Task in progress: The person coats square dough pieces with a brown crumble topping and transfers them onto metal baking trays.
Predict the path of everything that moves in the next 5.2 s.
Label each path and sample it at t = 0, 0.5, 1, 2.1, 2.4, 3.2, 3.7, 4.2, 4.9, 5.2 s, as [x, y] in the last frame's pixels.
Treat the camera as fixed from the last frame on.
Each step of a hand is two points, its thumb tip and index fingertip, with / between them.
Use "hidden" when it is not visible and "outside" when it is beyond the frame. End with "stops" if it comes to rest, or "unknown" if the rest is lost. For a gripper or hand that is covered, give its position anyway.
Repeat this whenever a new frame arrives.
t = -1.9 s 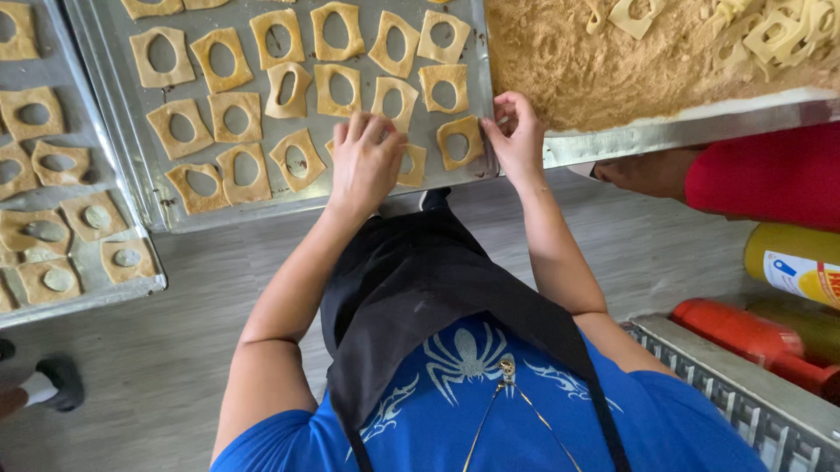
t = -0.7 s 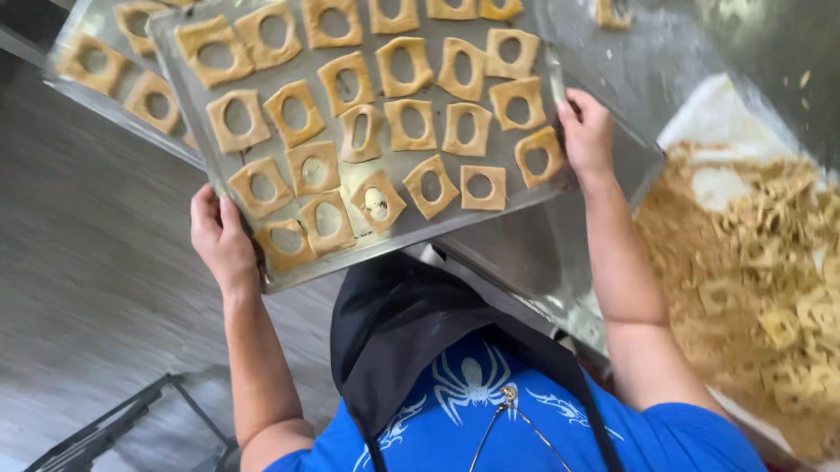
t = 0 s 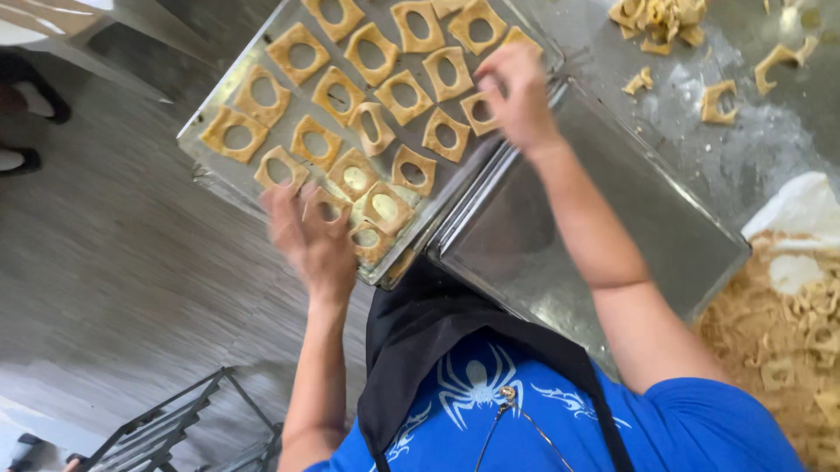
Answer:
bunch of dough squares with holes: hidden hidden hidden [838, 222] [797, 231] [718, 247] [713, 297] [760, 233] [663, 258] [682, 263]
bunch of dough squares with holes: hidden hidden hidden [747, 278] [726, 337] [827, 330] [809, 327] outside [801, 337] [725, 381]
left hand: [340, 215]/[313, 186] [486, 218]/[461, 142] [670, 302]/[706, 301] [824, 243]/outside [752, 259]/[779, 244] [713, 257]/[752, 232] [710, 304]/[722, 292] [752, 243]/[777, 226] [655, 273]/[680, 252] [670, 268]/[687, 257]
right hand: [488, 79]/[486, 75] [555, 245]/[562, 240] [719, 331]/[740, 327] [723, 288]/[740, 282] [716, 343]/[722, 338] [811, 315]/[829, 323] [803, 319]/[818, 315] [830, 270]/outside [762, 335]/[803, 332] [730, 375]/[745, 370]

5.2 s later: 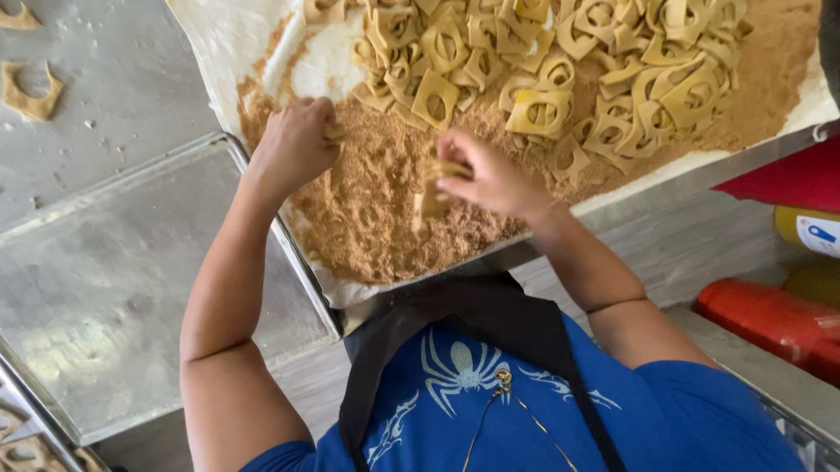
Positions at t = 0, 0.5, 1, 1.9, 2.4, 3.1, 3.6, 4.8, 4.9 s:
bunch of dough squares with holes: [331, 131] [345, 130] [364, 140] [399, 117] [403, 123] outside outside [323, 81] [302, 97]
bunch of dough squares with holes: [436, 186] [430, 180] [440, 165] [440, 122] [433, 128] [441, 51] [431, 124] [379, 76] [388, 97]
left hand: [328, 144]/[326, 124] [361, 161]/[359, 133] [371, 138]/[369, 127] [412, 127]/[415, 103] [418, 134]/[413, 122] outside [383, 4]/outside [344, 107]/[331, 89] [339, 133]/[323, 122]
right hand: [435, 178]/[437, 162] [438, 210]/[428, 185] [425, 194]/[433, 160] [438, 136]/[441, 118] [427, 142]/[427, 137] [435, 78]/[429, 25] [436, 139]/[423, 108] [393, 86]/[365, 58] [400, 104]/[375, 82]

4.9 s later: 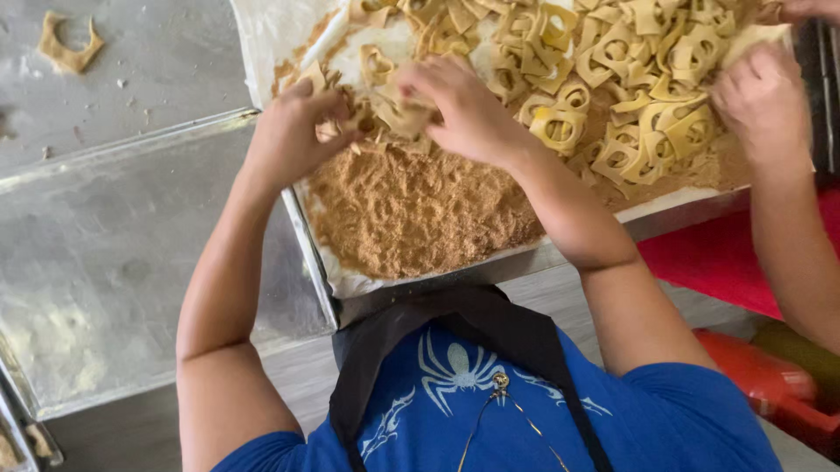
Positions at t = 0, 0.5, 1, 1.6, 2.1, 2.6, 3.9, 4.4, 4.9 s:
bunch of dough squares with holes: [322, 98] [308, 139] [345, 150] [336, 80] [324, 66] [358, 97] [229, 177] [273, 161] [283, 152]
bunch of dough squares with holes: [407, 108] [465, 113] [462, 104] [407, 94] [428, 174] [402, 67] [420, 81] [324, 150] [322, 133]
left hand: [354, 138]/[339, 125] [311, 143]/[316, 107] [354, 171]/[356, 138] [357, 99]/[343, 55] [329, 54]/[325, 25] [351, 81]/[350, 46] [227, 181]/[214, 139] [267, 154]/[268, 104] [274, 139]/[268, 117]
right hand: [418, 116]/[397, 93] [453, 131]/[460, 104] [457, 117]/[472, 95] [418, 118]/[403, 86] [438, 195]/[425, 178] [397, 104]/[396, 53] [420, 113]/[411, 59] [330, 152]/[301, 115] [322, 131]/[315, 113]

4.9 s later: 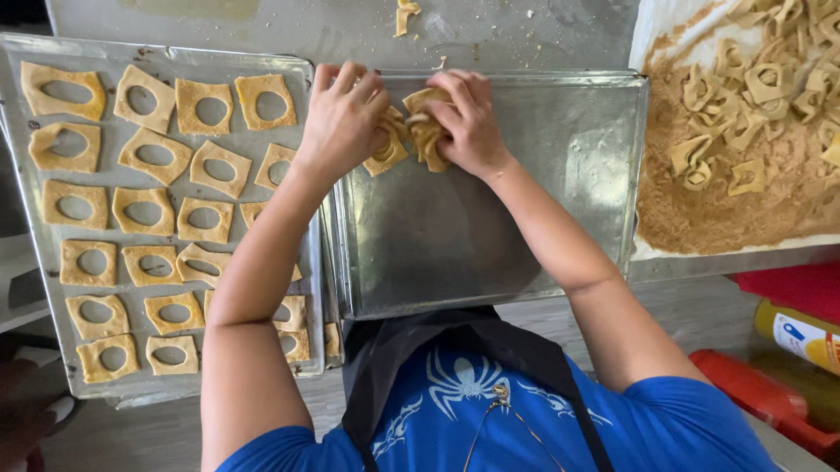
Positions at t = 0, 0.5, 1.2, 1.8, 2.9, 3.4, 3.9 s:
bunch of dough squares with holes: [385, 142] [452, 144] [481, 122] [360, 173] hidden hidden hidden
bunch of dough squares with holes: [428, 128] [504, 131] [530, 115] [411, 154] [407, 209] [443, 172] hidden
left hand: [377, 127]/[379, 104] [448, 126]/[457, 110] [483, 108]/[493, 96] [358, 155]/[366, 150] [386, 88]/[394, 75] [424, 181]/[425, 125] [395, 227]/[399, 199]
right hand: [426, 126]/[428, 108] [509, 122]/[501, 105] [539, 105]/[542, 93] [416, 149]/[407, 135] [417, 197]/[412, 189] [443, 174]/[446, 162] [444, 63]/[459, 56]

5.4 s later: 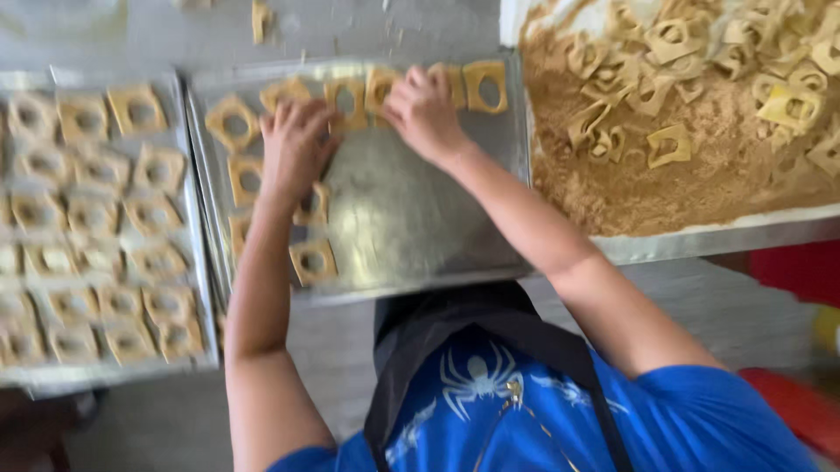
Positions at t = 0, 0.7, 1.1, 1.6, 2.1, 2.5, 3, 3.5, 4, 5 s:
handful of dough squares with holes: hidden hidden [520, 131] [490, 137] [494, 139] [494, 130] [474, 129] [491, 162] [491, 172] [470, 82]
handful of dough squares with holes: hidden hidden [549, 146] [548, 142] [572, 158] [586, 103] [553, 163] [516, 160] [543, 147] [581, 122]
left hand: [341, 145]/[338, 118] [322, 149]/[334, 125] [521, 127]/[521, 114] [490, 148]/[486, 123] [499, 167]/[525, 146] [490, 144]/[495, 107] [471, 142]/[471, 104] [485, 172]/[499, 143] [495, 195]/[510, 157] [474, 92]/[479, 45]
right hand: [387, 108]/[391, 104] [413, 177]/[414, 168] [538, 151]/[551, 139] [544, 166]/[552, 152] [575, 180]/[578, 174] [589, 113]/[592, 116] [561, 175]/[559, 171] [522, 177]/[519, 166] [536, 151]/[540, 144] [578, 109]/[583, 103]

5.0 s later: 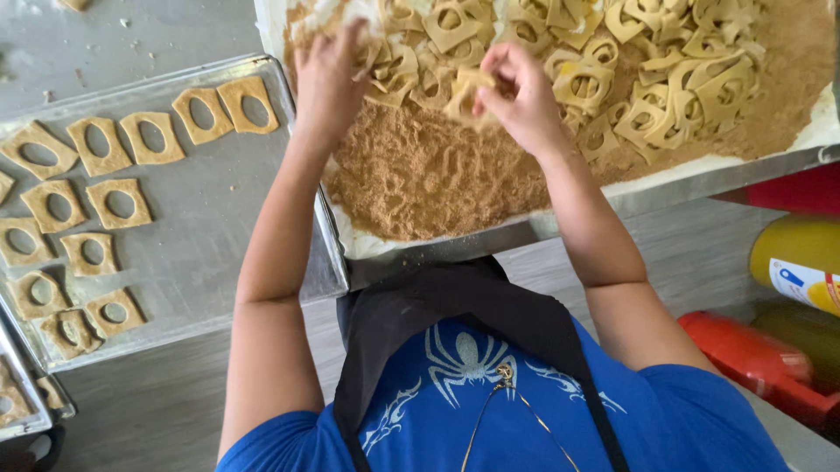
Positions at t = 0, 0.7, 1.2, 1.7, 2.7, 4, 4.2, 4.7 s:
handful of dough squares with holes: [357, 59] [374, 128] [357, 55] [353, 47] [377, 22] [326, 16] [353, 4] [373, 40]
handful of dough squares with holes: [475, 97] [446, 138] [416, 43] [439, 27] [463, 47] [427, 76] [497, 44] [491, 74]
left hand: [365, 69]/[357, 16] [376, 152]/[417, 118] [368, 73]/[370, 22] [365, 56]/[358, 13] [386, 46]/outside [333, 8]/outside [379, 37]/outside [388, 62]/[386, 20]
right hand: [471, 83]/[475, 76] [450, 185]/[437, 174] [435, 82]/[405, 61] [442, 37]/[446, 8] [462, 54]/[460, 18] [424, 81]/[421, 50] [487, 58]/[499, 23] [487, 77]/[501, 50]

